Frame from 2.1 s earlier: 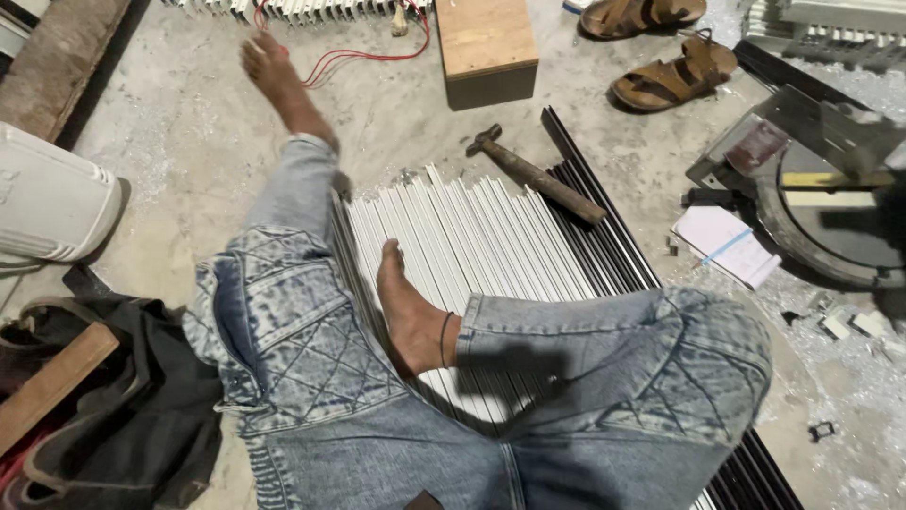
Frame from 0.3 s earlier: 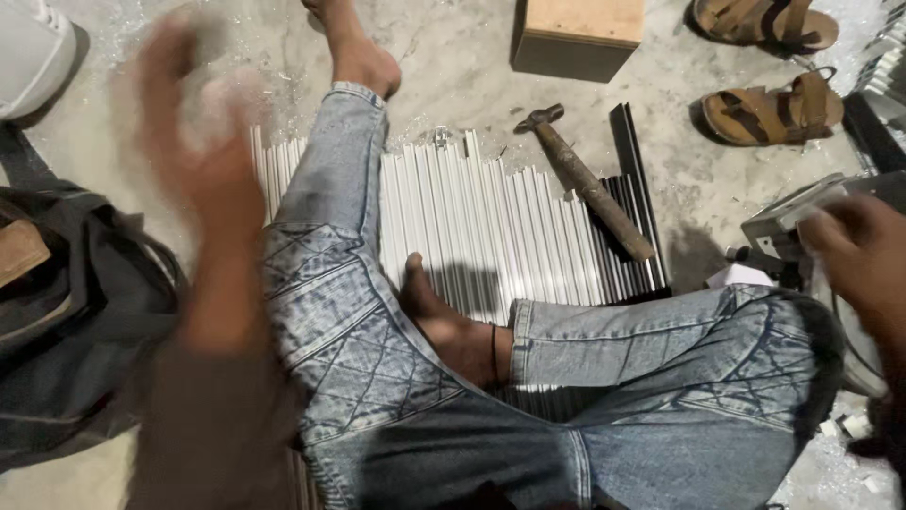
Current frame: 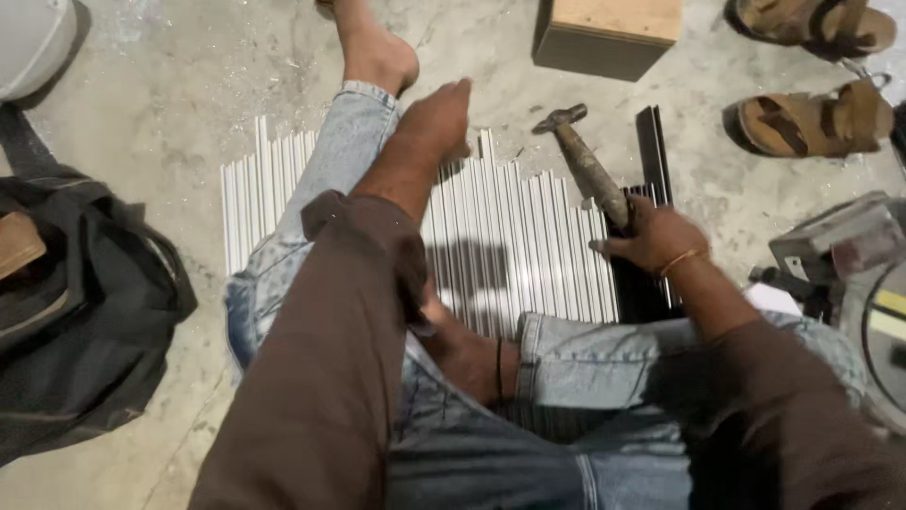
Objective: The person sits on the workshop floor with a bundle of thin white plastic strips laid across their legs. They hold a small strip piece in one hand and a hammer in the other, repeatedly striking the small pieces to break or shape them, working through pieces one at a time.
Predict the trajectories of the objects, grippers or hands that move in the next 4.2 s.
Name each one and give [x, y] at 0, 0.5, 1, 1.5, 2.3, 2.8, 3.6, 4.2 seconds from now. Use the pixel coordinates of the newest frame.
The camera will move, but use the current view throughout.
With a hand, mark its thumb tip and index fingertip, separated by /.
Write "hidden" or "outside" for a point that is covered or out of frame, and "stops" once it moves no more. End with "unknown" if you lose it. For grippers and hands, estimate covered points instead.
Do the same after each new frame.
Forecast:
wooden-handled hammer: [592, 173] [587, 178] [586, 155] [574, 157] [517, 197] [515, 200] [560, 173] [553, 175]
small silvery-white profile piece: [455, 140] [453, 145] [465, 161] [454, 164] [450, 164] [458, 163] [462, 163] [467, 163]
left hand: [457, 158]/[458, 85] [448, 162]/[446, 131] [460, 176]/[456, 142] [454, 189]/[454, 150] [451, 185]/[450, 151] [462, 184]/[457, 149] [462, 182]/[461, 145] [464, 187]/[463, 153]
right hand: [615, 251]/[640, 217] [606, 250]/[626, 214] [591, 239]/[602, 209] [580, 239]/[586, 206] [555, 262]/[568, 241] [540, 252]/[554, 242] [571, 241]/[588, 236] [565, 237]/[572, 235]

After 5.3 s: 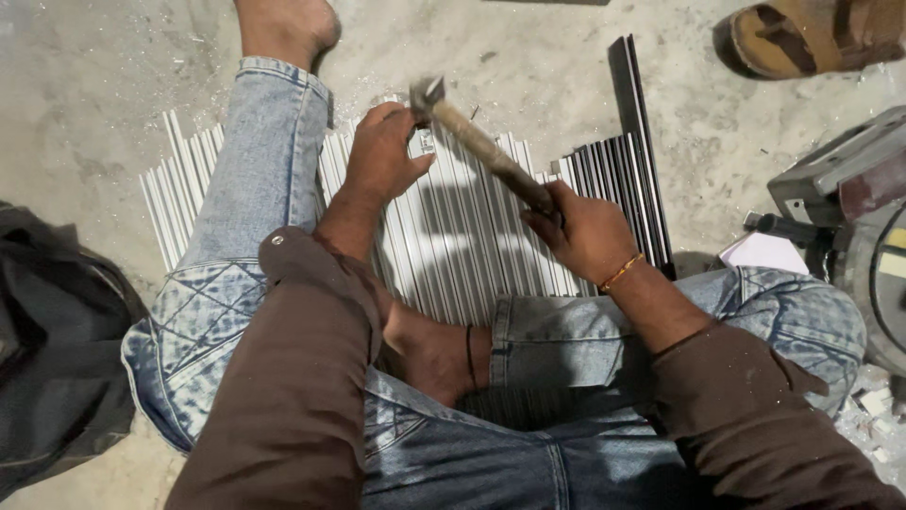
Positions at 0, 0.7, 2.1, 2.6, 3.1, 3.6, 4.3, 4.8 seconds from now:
wooden-handled hammer: [488, 153] [495, 174] [551, 113] [552, 110] [530, 125] [514, 141] [501, 147] [509, 143]
small silvery-white profile piece: [425, 140] [426, 143] [433, 102] [439, 105] stops
left hand: [430, 160]/[421, 122] [438, 159]/[425, 104] [433, 123]/[421, 80] [438, 128]/[428, 90] stops
right hand: [527, 217]/[546, 197] [538, 225]/[555, 205] [561, 191]/[575, 192] [562, 191]/[574, 192] [549, 201]/[566, 191] [541, 211]/[560, 197] stops

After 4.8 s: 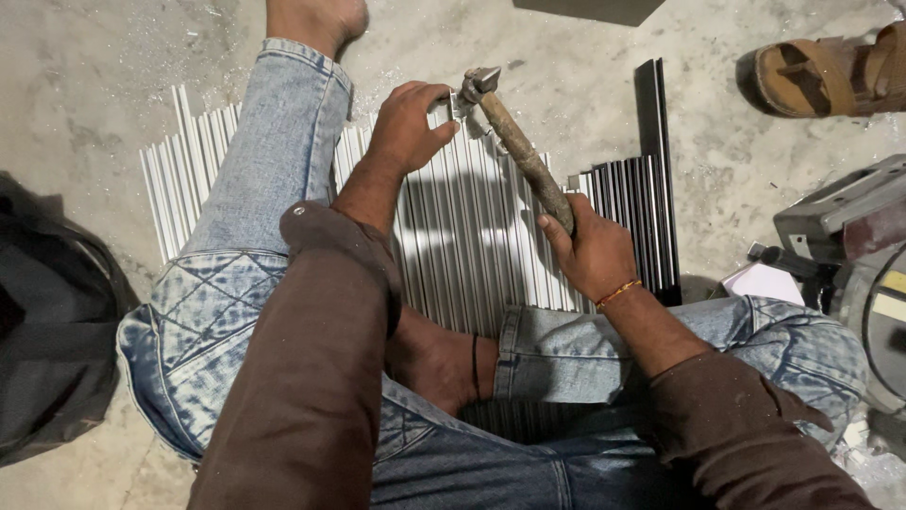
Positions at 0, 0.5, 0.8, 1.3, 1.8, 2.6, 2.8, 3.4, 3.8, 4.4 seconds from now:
wooden-handled hammer: [522, 152] [526, 138] [546, 133] [583, 119] [583, 116] [577, 120] [568, 124] [554, 147] [554, 152] [559, 173]
small silvery-white profile piece: [457, 105] [458, 106] [458, 105] [449, 90] [473, 144] [471, 147] [472, 147] [481, 144] stops
left hand: [452, 129]/[447, 92] [451, 130]/[447, 94] [453, 126]/[449, 90] [454, 116]/[439, 82] [469, 162]/[463, 124] [463, 171]/[461, 137] [465, 169]/[463, 136] [473, 165]/[470, 132] stops
right hand: [541, 220]/[564, 206] [540, 215]/[561, 195] [555, 207]/[578, 195] [577, 196]/[590, 195] [575, 192]/[584, 195] [571, 194]/[580, 195] [567, 198]/[582, 198] [564, 219]/[584, 206] [569, 223]/[589, 213] [589, 231]/[610, 219]

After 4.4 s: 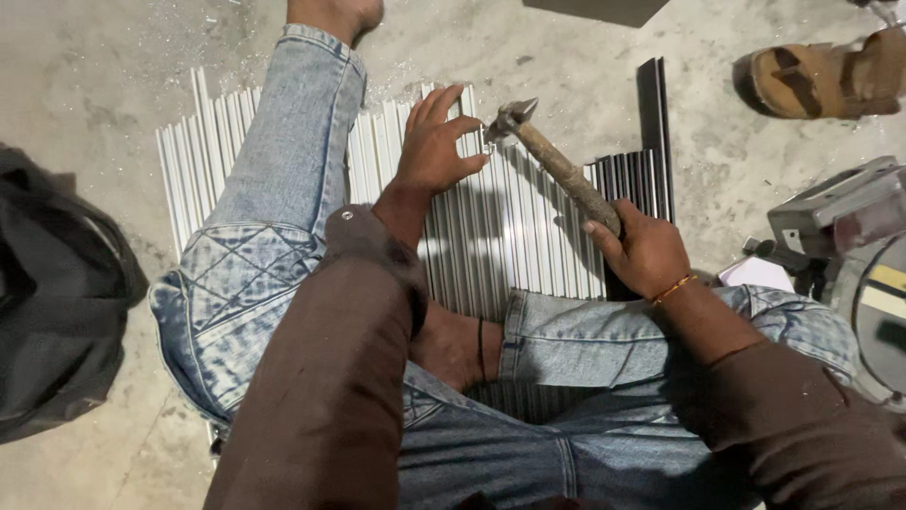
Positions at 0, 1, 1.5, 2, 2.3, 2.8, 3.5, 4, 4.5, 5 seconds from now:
wooden-handled hammer: [561, 170] [609, 133] [603, 129] [586, 139] [588, 137] [571, 159] [604, 142] [644, 120] [614, 139] [609, 146]
small silvery-white profile piece: [488, 140] [488, 141] [472, 117] [494, 137] [492, 138] [492, 139] [496, 138] [490, 134] [500, 148] [505, 159]
left hand: [481, 161]/[478, 129] [477, 162]/[475, 125] [482, 143]/[470, 110] [490, 159]/[484, 124] [490, 161]/[484, 126] [489, 159]/[484, 124] [490, 161]/[486, 124] [486, 158]/[480, 120] [496, 170]/[490, 134] [500, 180]/[496, 145]
right hand: [589, 226]/[609, 216] [611, 200]/[625, 205] [605, 199]/[619, 203] [598, 205]/[618, 204] [599, 205]/[618, 204] [594, 218]/[615, 207] [613, 206]/[634, 198] [650, 191]/[666, 188] [631, 198]/[652, 193] [627, 202]/[646, 189]

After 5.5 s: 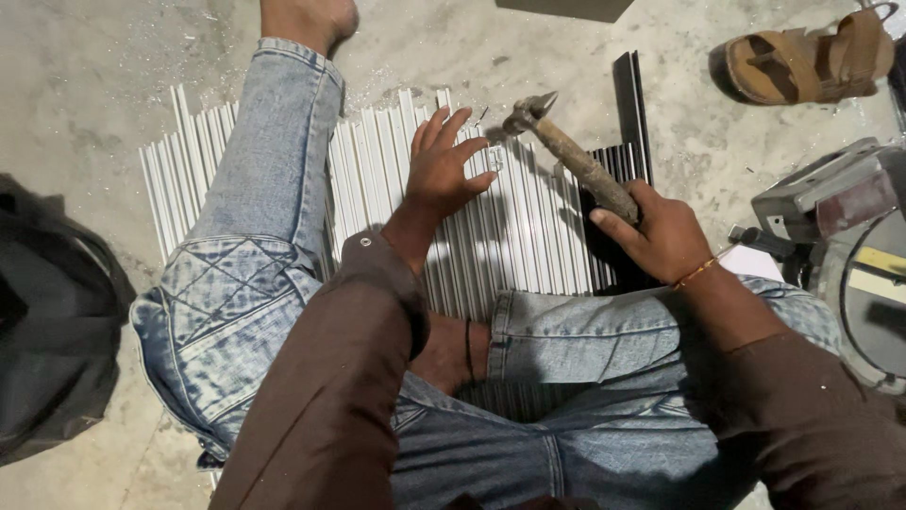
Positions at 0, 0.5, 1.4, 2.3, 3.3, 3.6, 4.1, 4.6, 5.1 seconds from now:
wooden-handled hammer: [580, 164] [589, 180] [622, 132] [603, 154] [608, 150] [654, 117] [642, 123] [610, 160] [623, 168]
small silvery-white profile piece: [494, 157] [495, 157] [505, 153] [506, 155] [504, 153] [501, 127] [515, 149] stops
left hand: [490, 179]/[484, 146] [490, 179]/[485, 145] [497, 173]/[491, 138] [500, 175]/[495, 141] [500, 174]/[497, 137] [507, 161]/[493, 126] [508, 171]/[503, 135] stops
right hand: [602, 216]/[626, 203] [599, 218]/[626, 210] [624, 187]/[642, 193] [620, 199]/[641, 185] [616, 195]/[640, 189] [647, 170]/[665, 177] [642, 175]/[657, 178] [619, 198]/[649, 197] [615, 201]/[642, 192]

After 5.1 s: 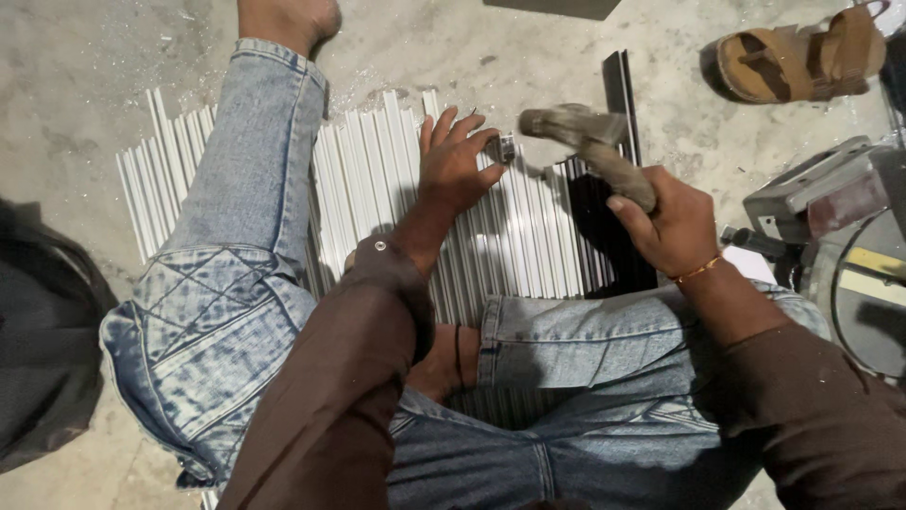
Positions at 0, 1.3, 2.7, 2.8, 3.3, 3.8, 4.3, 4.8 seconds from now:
wooden-handled hammer: [614, 167] [627, 129] [611, 149] [615, 150] [612, 172] [651, 132] stops
small silvery-white profile piece: [505, 149] [505, 139] [514, 160] [514, 161] [515, 160] [513, 163] [530, 188] [531, 189]
left hand: [498, 171]/[494, 134] [505, 166]/[493, 127] [514, 184]/[518, 137] [515, 184]/[518, 138] [517, 184]/[515, 129] [518, 181]/[523, 136] [528, 203]/[534, 162] [532, 212]/[536, 171]
right hand: [607, 201]/[634, 191] [625, 176]/[645, 176] [621, 190]/[643, 182] [623, 190]/[646, 178] [617, 206]/[642, 192] [646, 175]/[669, 174] [645, 170]/[666, 170] [642, 170]/[665, 166]

